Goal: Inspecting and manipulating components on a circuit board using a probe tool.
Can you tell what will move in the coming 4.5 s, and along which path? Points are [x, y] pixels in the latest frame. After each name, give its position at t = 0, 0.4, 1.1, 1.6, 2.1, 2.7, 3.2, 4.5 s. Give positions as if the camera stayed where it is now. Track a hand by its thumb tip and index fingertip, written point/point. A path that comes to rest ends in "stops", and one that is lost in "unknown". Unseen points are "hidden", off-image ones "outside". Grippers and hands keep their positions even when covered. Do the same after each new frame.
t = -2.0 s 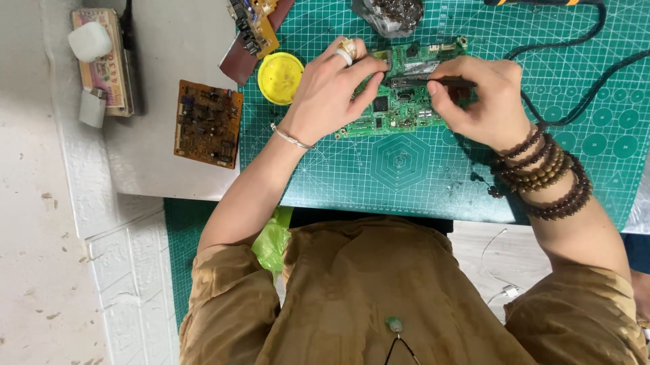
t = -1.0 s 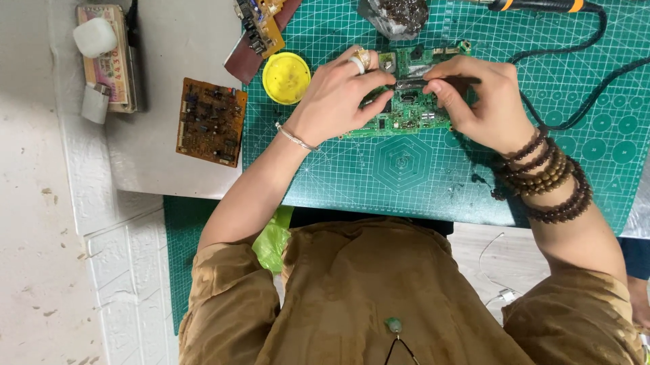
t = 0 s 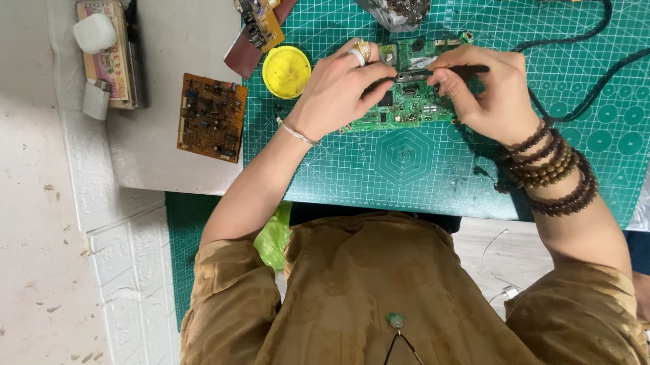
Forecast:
right hand: [437, 70]/[434, 66] [444, 65]/[440, 66] [448, 61]/[443, 63] [445, 62]/[443, 66] [444, 63]/[443, 67] [446, 59]/[445, 65] [444, 61]/[444, 64] [438, 65]/[442, 59]

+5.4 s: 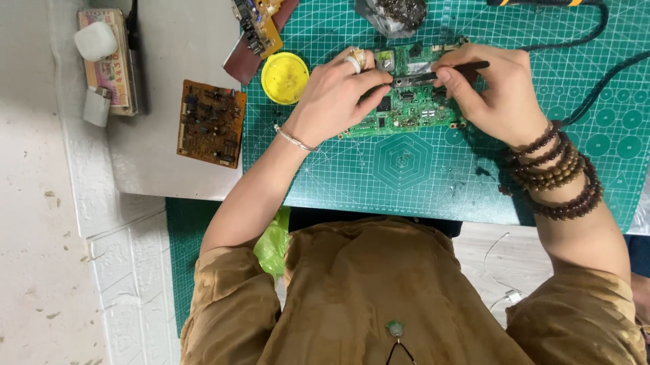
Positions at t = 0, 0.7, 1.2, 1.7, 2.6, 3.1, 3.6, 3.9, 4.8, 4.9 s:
black tweezers (probe tool): [441, 73] [447, 71] [447, 71] [449, 68] [447, 71] [446, 71] [446, 72] [446, 71] [458, 65] [458, 65]
left hand: [388, 86]/[388, 79] [388, 86]/[389, 78] [389, 86]/[388, 79] [389, 85]/[388, 79] [388, 85]/[388, 79] [388, 84]/[388, 79] [389, 86]/[388, 79] [389, 85]/[388, 78] [398, 90]/[410, 78] [395, 89]/[411, 76]
right hand: [438, 71]/[437, 67] [446, 63]/[445, 68] [445, 62]/[445, 66] [448, 59]/[447, 66] [446, 62]/[446, 67] [444, 62]/[444, 67] [445, 61]/[445, 67] [445, 61]/[444, 67] [450, 55]/[449, 59] [450, 55]/[449, 60]

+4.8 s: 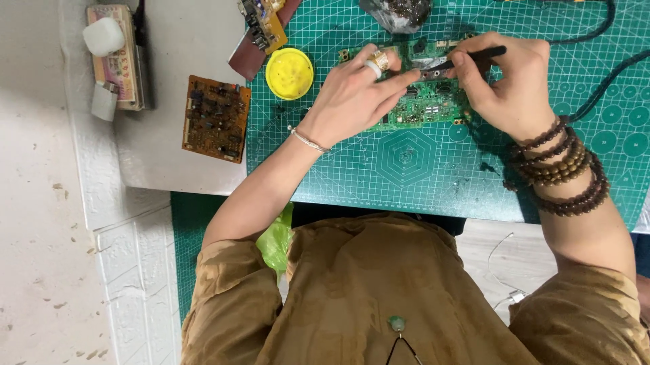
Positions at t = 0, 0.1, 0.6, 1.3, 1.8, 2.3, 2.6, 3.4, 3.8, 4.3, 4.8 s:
left hand: [402, 86]/[414, 74] [398, 85]/[415, 73] [393, 90]/[417, 71] [385, 86]/[416, 69] [391, 88]/[416, 71] [403, 88]/[416, 70] [403, 90]/[415, 68] [404, 89]/[415, 69] [400, 90]/[415, 71] [404, 89]/[416, 71] [405, 88]/[415, 68]

